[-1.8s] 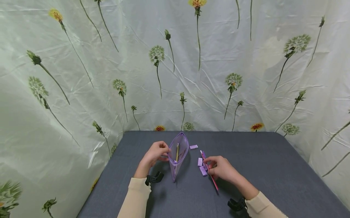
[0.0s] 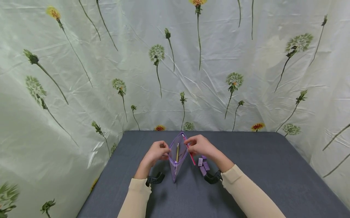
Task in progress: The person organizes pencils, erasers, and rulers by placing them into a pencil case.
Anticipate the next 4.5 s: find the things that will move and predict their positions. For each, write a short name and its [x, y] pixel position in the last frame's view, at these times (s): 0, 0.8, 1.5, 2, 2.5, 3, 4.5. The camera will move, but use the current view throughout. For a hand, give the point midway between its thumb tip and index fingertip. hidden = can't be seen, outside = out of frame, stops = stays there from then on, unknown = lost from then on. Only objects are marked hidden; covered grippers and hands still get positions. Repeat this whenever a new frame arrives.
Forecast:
red pencil: [189, 150] [186, 149] [183, 153] [182, 154] [178, 153] stops
right hand: [184, 148] [181, 146] [179, 149] [179, 149] [181, 146] [190, 145] [206, 162]

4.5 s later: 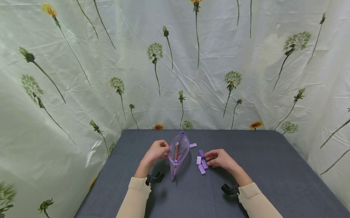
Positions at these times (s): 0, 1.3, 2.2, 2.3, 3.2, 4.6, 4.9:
purple eraser: [205, 164] [204, 164] [204, 163] [204, 163] [202, 160] [196, 151] [192, 148]
right hand: [205, 161] [203, 166] [203, 166] [203, 165] [201, 161] [194, 154] [190, 150]

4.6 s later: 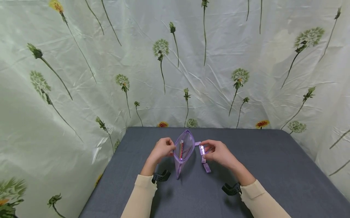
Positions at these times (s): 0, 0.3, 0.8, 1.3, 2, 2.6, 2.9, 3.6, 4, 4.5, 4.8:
purple eraser: [202, 150] [198, 147] [194, 145] [188, 145] [183, 149] hidden hidden hidden hidden hidden hidden
right hand: [200, 152] [196, 148] [191, 146] [186, 146] [181, 151] [179, 151] [181, 148] [190, 143] [197, 146] [204, 154] [205, 162]

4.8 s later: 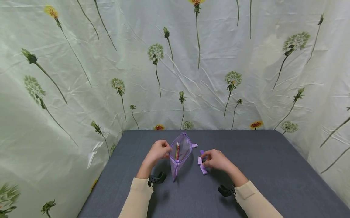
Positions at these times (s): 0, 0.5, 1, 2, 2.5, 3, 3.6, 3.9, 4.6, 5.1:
purple eraser: [203, 170] [203, 170] [203, 170] [206, 169] [204, 167] [202, 162] [195, 150] [191, 147] [185, 144] [181, 147]
right hand: [201, 163] [202, 168] [202, 172] [204, 171] [203, 169] [199, 163] [193, 152] [189, 148] [183, 145] [180, 148]

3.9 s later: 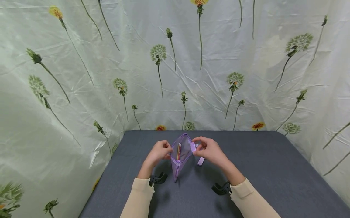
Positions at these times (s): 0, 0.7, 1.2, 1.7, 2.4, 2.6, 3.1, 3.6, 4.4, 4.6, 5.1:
purple eraser: [193, 147] [187, 145] [183, 147] [182, 148] [179, 156] stops
right hand: [191, 148] [184, 146] [182, 148] [180, 149] [179, 149] [180, 149] [184, 144] [192, 142] [200, 150] [200, 152] [201, 159]

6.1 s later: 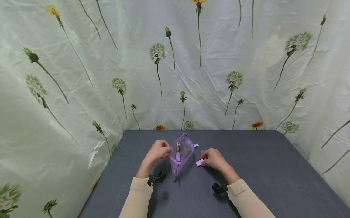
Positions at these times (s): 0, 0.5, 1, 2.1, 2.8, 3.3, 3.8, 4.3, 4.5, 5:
light purple eraser: [200, 162] [199, 162] [199, 162] [201, 150] [192, 144] [186, 143] [185, 144] [182, 145] [182, 145] [181, 153]
right hand: [199, 163] [201, 164] [201, 164] [202, 153] [194, 147] [188, 145] [186, 145] [185, 148] [184, 147] [180, 151]

